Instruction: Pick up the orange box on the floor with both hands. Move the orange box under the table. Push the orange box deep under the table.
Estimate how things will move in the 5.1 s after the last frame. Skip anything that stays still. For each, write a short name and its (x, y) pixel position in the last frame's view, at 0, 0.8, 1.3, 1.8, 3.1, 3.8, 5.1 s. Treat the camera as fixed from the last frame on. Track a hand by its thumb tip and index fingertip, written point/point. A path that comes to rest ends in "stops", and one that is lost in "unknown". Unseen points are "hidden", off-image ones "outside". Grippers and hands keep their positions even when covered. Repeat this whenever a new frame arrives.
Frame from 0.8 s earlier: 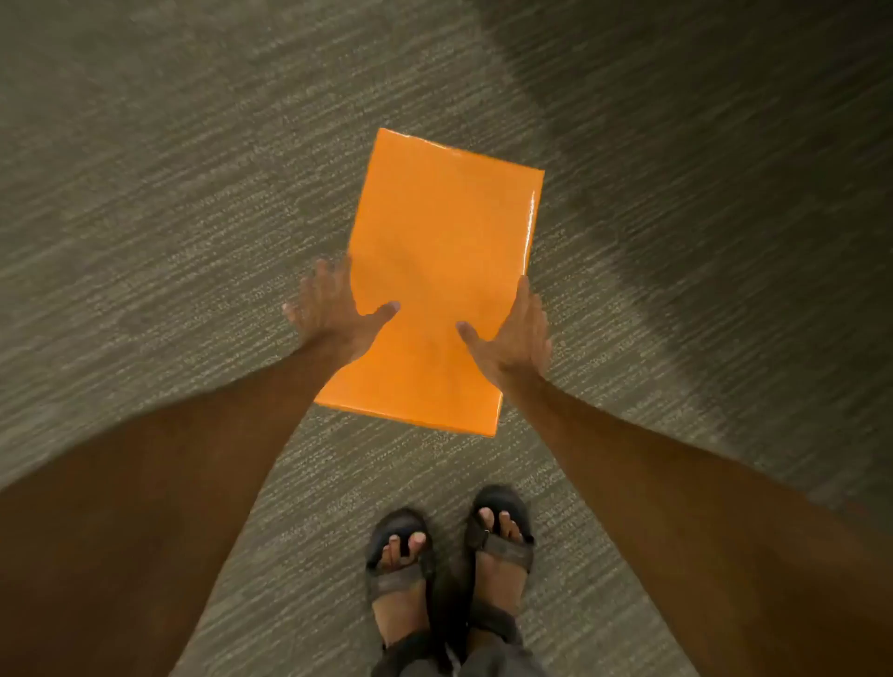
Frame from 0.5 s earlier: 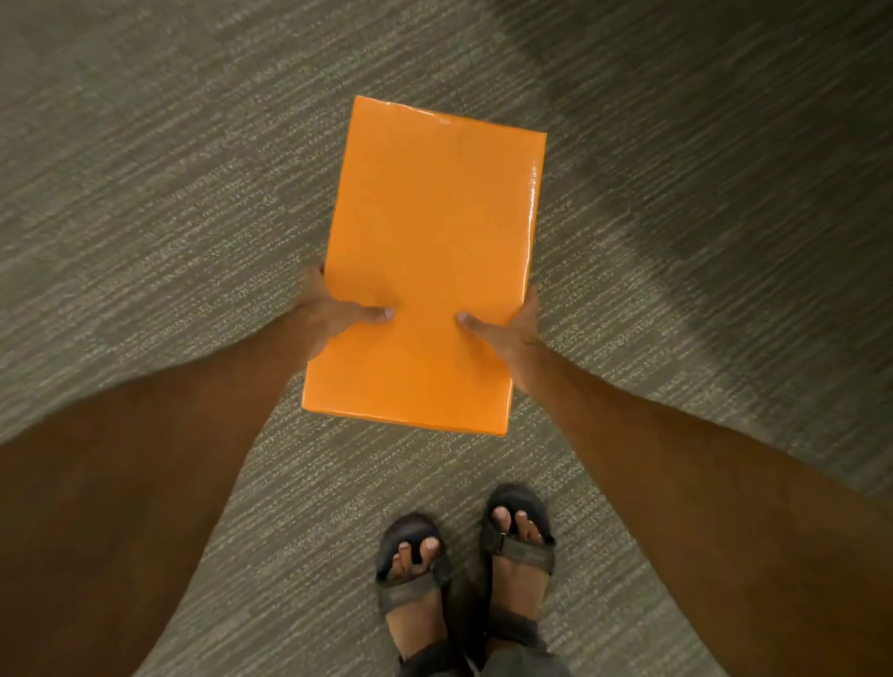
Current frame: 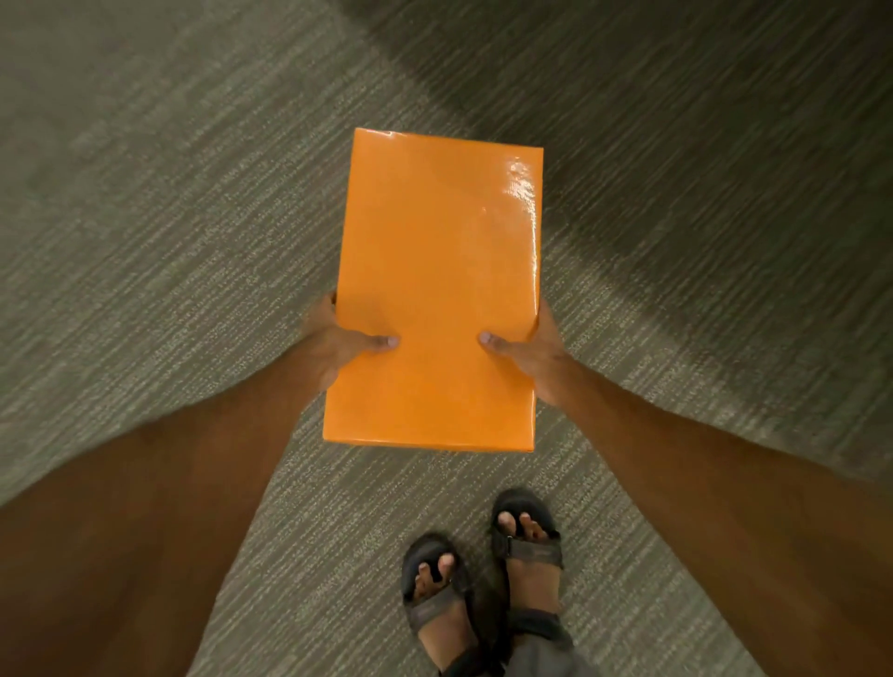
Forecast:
orange box: (437, 290) outside outside outside outside outside outside
left hand: (403, 336)/(354, 299) outside/(799, 127) outside outside outside outside outside
right hand: (477, 335)/(521, 297) outside outside outside outside outside outside

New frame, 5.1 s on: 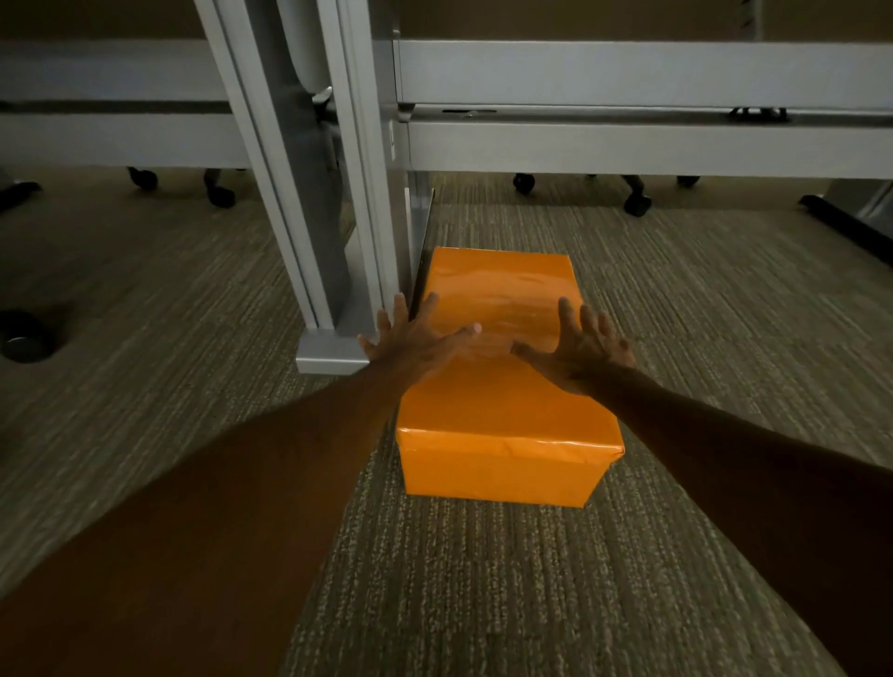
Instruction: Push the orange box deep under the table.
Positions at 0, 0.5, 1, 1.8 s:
orange box: (504, 368) (506, 366) (492, 358) (481, 357)
left hand: (477, 334)/(432, 292) (471, 348)/(416, 322) (460, 340)/(403, 315) (448, 341)/(397, 310)

